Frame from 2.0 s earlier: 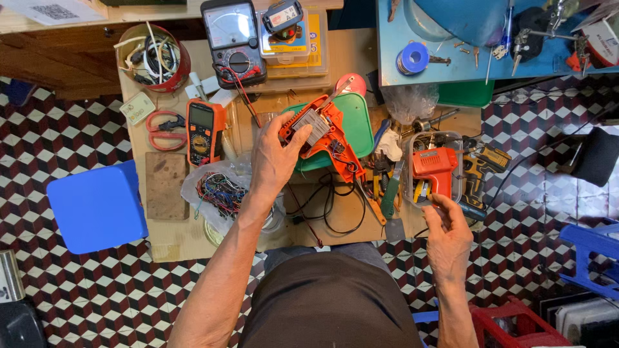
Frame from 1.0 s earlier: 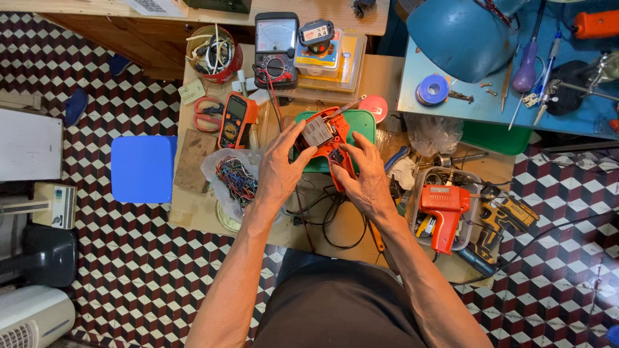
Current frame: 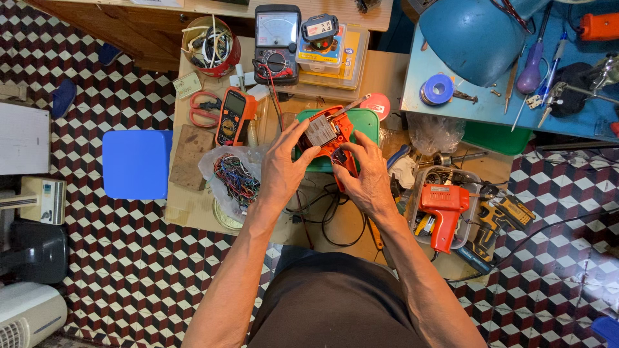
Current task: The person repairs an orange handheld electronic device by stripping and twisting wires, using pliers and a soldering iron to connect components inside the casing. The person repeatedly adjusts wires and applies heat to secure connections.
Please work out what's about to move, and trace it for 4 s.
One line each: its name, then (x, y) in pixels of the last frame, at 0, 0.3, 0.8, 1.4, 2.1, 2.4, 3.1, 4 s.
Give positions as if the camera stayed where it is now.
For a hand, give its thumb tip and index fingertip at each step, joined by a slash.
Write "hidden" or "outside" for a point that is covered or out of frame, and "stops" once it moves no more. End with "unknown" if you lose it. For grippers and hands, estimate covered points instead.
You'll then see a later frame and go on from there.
small black trigger switch with wires: (339, 155) (337, 155) (339, 155) (347, 157) (342, 193) (333, 204) (343, 213) (351, 217)
red-handled needle-nose pliers: (389, 203) (389, 203) (389, 203) (389, 203) (389, 203) (389, 203) (398, 182) (465, 197)
black power cord: (339, 218) (339, 218) (339, 218) (339, 218) (345, 234) (344, 235) (357, 221) (344, 238)
left hand: (319, 150)/(306, 119) (315, 149)/(301, 119) (300, 147)/(286, 122) (338, 187)/(330, 172) (323, 195)/(340, 182) (324, 198)/(336, 191) (334, 206)/(348, 205) (346, 205)/(362, 208)
right hand: (334, 169)/(343, 147) (350, 158)/(352, 145) (346, 160)/(351, 147) (340, 161)/(351, 155) (343, 192)/(349, 184) (354, 231)/(357, 212) (380, 193)/(386, 185) (486, 191)/(481, 180)

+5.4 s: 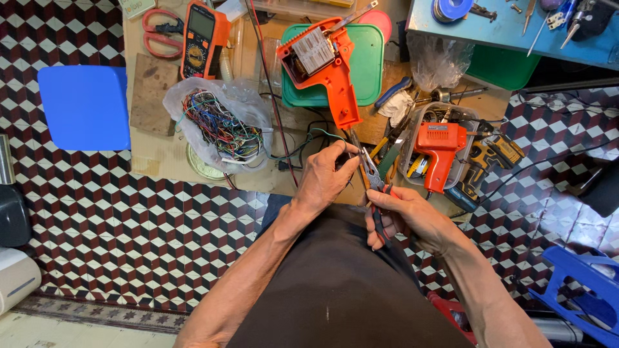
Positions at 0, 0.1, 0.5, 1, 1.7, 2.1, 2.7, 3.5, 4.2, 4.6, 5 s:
small black trigger switch with wires: (343, 159) (345, 159) (346, 161) (349, 163) (356, 165) (358, 165) (335, 152) (333, 117) (335, 111) (324, 109) (317, 113)
red-handled needle-nose pliers: (375, 186) (376, 184) (377, 186) (376, 190) (379, 193) (379, 193) (390, 185) hidden hidden hidden hidden
black power cord: (311, 140) (311, 140) (311, 141) (312, 142) (313, 145) (313, 145) (337, 187) (327, 170) (330, 166) (331, 165) (326, 169)
left hand: (359, 159)/(355, 152) (359, 159)/(356, 151) (360, 160)/(357, 152) (361, 163)/(358, 155) (361, 170)/(354, 167) (363, 171)/(355, 166) (353, 151)/(355, 143) (333, 113)/(341, 112) (332, 107)/(336, 103) (327, 108)/(326, 103) (325, 114)/(330, 109)
right hand: (374, 191)/(368, 207) (372, 190)/(370, 212) (373, 192)/(374, 217) (372, 195)/(372, 213) (372, 201)/(375, 219) (371, 201)/(377, 221) (388, 194)/(384, 213) (345, 130)/(352, 112) (370, 107)/(367, 100) (374, 137)/(381, 127) (354, 141)/(363, 126)

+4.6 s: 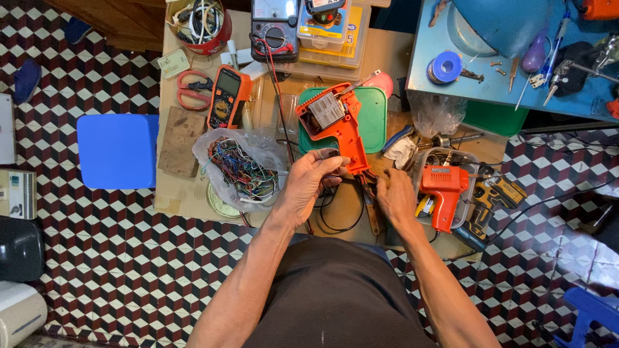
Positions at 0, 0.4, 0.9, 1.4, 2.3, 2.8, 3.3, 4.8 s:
small black trigger switch with wires: (334, 158) (328, 161) (334, 163) (337, 165) (339, 164) (335, 164) (337, 151) (351, 146)
red-handled needle-nose pliers: hidden hidden (390, 191) (374, 182) (373, 183) (399, 185) hidden hidden
left hand: (336, 158)/(335, 152) (335, 162)/(339, 157) (349, 162)/(347, 156) (346, 163)/(342, 155) (348, 163)/(341, 156) (342, 161)/(344, 153) (335, 154)/(337, 150) (347, 151)/(346, 169)
right hand: (379, 178)/(386, 168) (360, 181)/(368, 167) (388, 208)/(387, 191) (380, 190)/(380, 177) (371, 196)/(375, 182) (399, 198)/(405, 194) (364, 168)/(367, 159) (361, 147)/(362, 141)

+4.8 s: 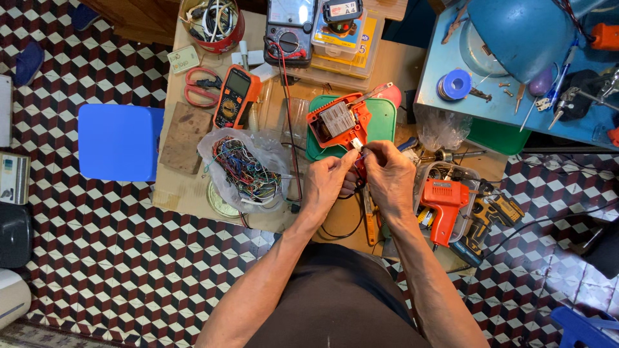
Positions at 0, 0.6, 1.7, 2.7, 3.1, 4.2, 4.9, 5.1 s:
open orange soldering gun casing with transformer: (344, 126) (344, 126) (345, 125) (361, 125) (362, 124) (363, 127) (369, 128) (372, 128)
black power cord: (343, 215) (341, 214) (341, 211) (347, 209) (348, 208) (362, 211) (366, 212) (368, 212)
left hand: (353, 154)/(350, 171) (352, 150)/(350, 174) (352, 153)/(333, 175) (353, 142)/(353, 136) (353, 139)/(359, 139) (356, 144)/(355, 142) (358, 145)/(364, 138) (360, 152)/(365, 141)
right hand: (367, 151)/(369, 145) (370, 159)/(370, 149) (361, 164)/(365, 159) (365, 164)/(369, 158) (366, 165)/(369, 158) (393, 180)/(382, 182) stops

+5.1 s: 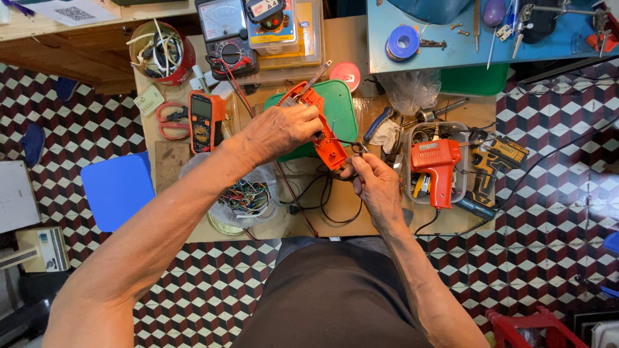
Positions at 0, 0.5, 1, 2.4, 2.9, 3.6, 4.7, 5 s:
open orange soldering gun casing with transformer: (312, 116) (313, 116) (313, 115) (297, 118) (296, 116) (298, 116) (306, 118) (307, 114)
left hand: (313, 141)/(312, 130) (315, 137)/(313, 132) (318, 138)/(313, 134) (306, 145)/(301, 139) (305, 139)/(302, 130) (311, 154)/(311, 130) (286, 124)/(273, 102) (295, 124)/(265, 99)
right hand: (357, 158)/(348, 165) (357, 159)/(353, 156) (350, 157)/(346, 158) (319, 139)/(325, 129) (318, 139)/(327, 129) (322, 144)/(332, 123) (320, 146)/(329, 124) (318, 145)/(324, 125)

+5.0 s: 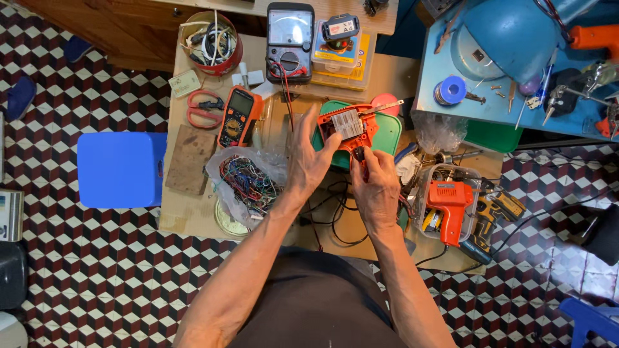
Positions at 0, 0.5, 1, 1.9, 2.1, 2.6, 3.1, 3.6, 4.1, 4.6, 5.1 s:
left hand: (337, 137)/(312, 107) (348, 166)/(326, 163) (357, 152)/(343, 144) (357, 152)/(338, 143) (359, 151)/(343, 141) (359, 149)/(342, 139) (359, 149)/(342, 142) (319, 174)/(316, 171) (340, 164)/(340, 168) (345, 163)/(346, 166) (374, 163)/(369, 161)
right hand: (355, 162)/(366, 145) (353, 161)/(364, 144) (355, 164)/(366, 143) (361, 163)/(366, 140) (362, 163)/(366, 141) (365, 167)/(374, 143) (376, 173)/(388, 154) (390, 165)/(392, 155) (386, 173)/(383, 173) (380, 171)/(380, 166) (370, 189)/(380, 174)

